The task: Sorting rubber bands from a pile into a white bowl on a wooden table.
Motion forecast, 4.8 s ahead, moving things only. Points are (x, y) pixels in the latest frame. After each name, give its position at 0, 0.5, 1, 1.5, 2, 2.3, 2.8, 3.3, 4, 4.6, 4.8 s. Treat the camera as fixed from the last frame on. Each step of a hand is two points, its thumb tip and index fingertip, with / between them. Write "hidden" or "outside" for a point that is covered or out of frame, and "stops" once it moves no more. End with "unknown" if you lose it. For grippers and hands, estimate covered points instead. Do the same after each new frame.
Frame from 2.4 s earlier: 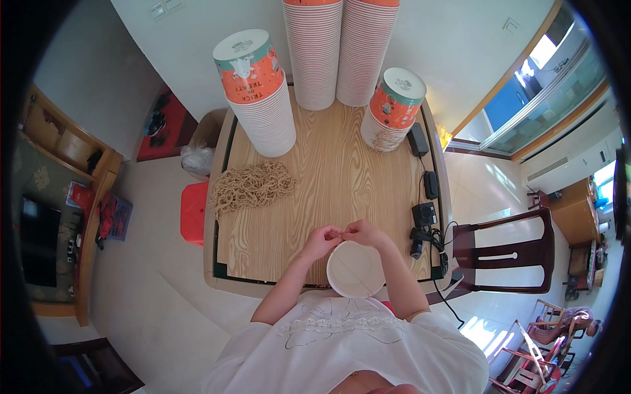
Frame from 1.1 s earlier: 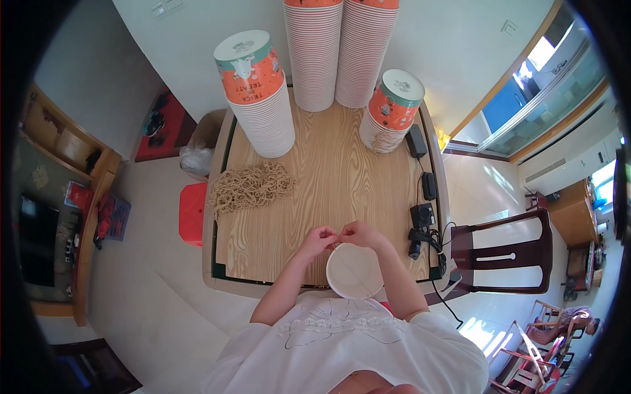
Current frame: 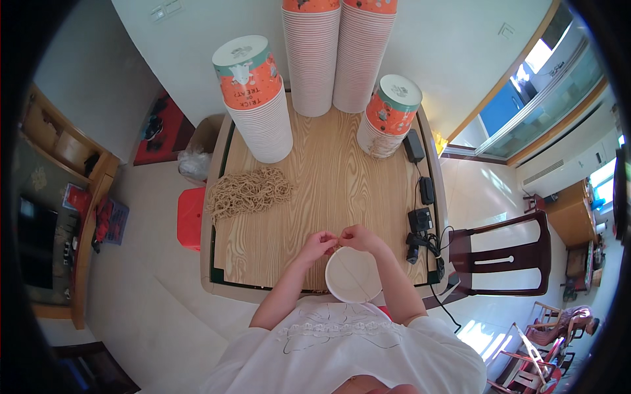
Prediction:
orange and teal paper bucket with white interior: (354, 275) (356, 273) (358, 273) (358, 274) (357, 274) (359, 275) (360, 275) (345, 263) (344, 259) (386, 167) (419, 105)
piece of tan twine: (348, 268) (352, 265) (356, 267) (354, 271) (352, 268) (355, 266) (360, 250) hidden hidden hidden hidden
left hand: (336, 241)/(337, 240) (339, 241)/(336, 227) (333, 239)/(331, 226) (342, 239)/(341, 240) (342, 237)/(342, 237) (338, 236)/(338, 235) (334, 249)/(330, 240) (317, 260)/(316, 250) (312, 245)/(319, 252) (364, 199)/(354, 170) (388, 134)/(377, 97)
right hand: (342, 243)/(343, 243) (343, 236)/(345, 237) (350, 240)/(351, 242) (352, 236)/(351, 242) (349, 242)/(353, 244) (351, 237)/(354, 237) (356, 249)/(357, 244) (370, 244)/(367, 241) (363, 243)/(358, 240) (416, 184)/(419, 159) (440, 141)/(454, 116)

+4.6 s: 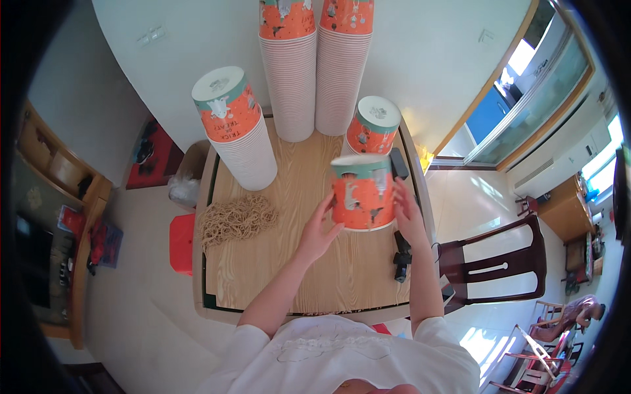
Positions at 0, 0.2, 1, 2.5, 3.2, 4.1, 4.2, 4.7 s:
orange and teal paper bucket with white interior: (363, 193) (392, 130) (377, 121) (371, 124) stops
orange and teal paper bucket with white interior: (226, 103) (226, 103) (226, 103) (229, 106) (229, 106) (270, 187) (274, 192) (314, 261)
left hand: (344, 225)/(333, 197) (364, 161)/(350, 124) (355, 146)/(350, 119) (206, 133)/(208, 138) (205, 131)/(208, 135) (223, 180)/(226, 167) (228, 189)/(231, 177) (284, 260)/(285, 249)
right hand: (397, 206)/(398, 181) (418, 162)/(431, 135) (395, 143)/(401, 126) (265, 111)/(266, 116) (265, 111)/(267, 117) (317, 166)/(312, 166) (323, 179)/(317, 179) (340, 230)/(334, 228)

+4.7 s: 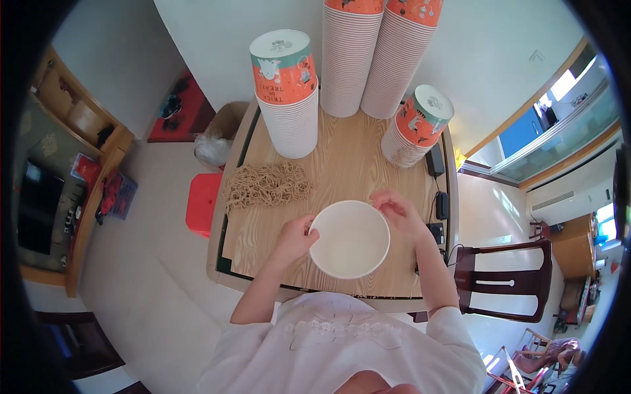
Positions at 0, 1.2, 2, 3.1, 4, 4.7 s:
orange and teal paper bucket with white interior: (349, 239) (344, 256) (344, 256) (344, 264) stops
piece of tan twine: hidden hidden (297, 229) (334, 248) (335, 249) (345, 245)
left hand: (319, 233)/(321, 222) (298, 186)/(298, 184) (298, 220)/(297, 229) (331, 246)/(335, 252) (324, 257)/(325, 241) (343, 249)/(344, 243)
right hand: (382, 212)/(378, 209) (371, 230)/(372, 219) (368, 243)/(367, 231) (338, 253)/(340, 248) (346, 242)/(344, 239) (348, 245)/(346, 243)

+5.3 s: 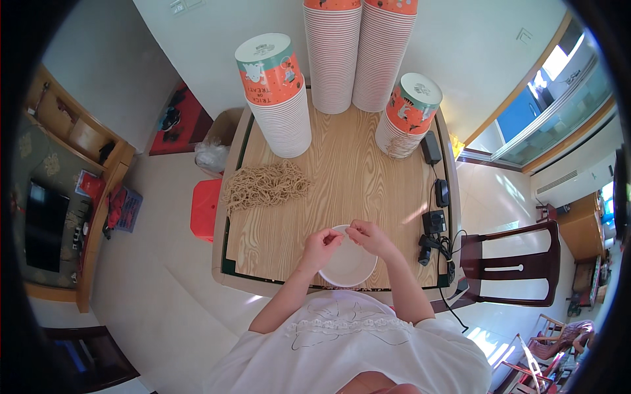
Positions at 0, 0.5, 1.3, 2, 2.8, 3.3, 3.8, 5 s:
orange and teal paper bucket with white interior: (347, 257) (347, 257) (333, 253) (333, 253) (333, 253) (333, 253) (333, 253) (358, 265)
piece of tan twine: (345, 233) (354, 234) (347, 233) (354, 234) (348, 232) (352, 232) (352, 231) (358, 228)
right hand: (350, 230)/(354, 239) (358, 229)/(360, 222) (353, 234)/(352, 231) (361, 221)/(361, 224) (354, 231)/(355, 235) (361, 223)/(360, 224) stops

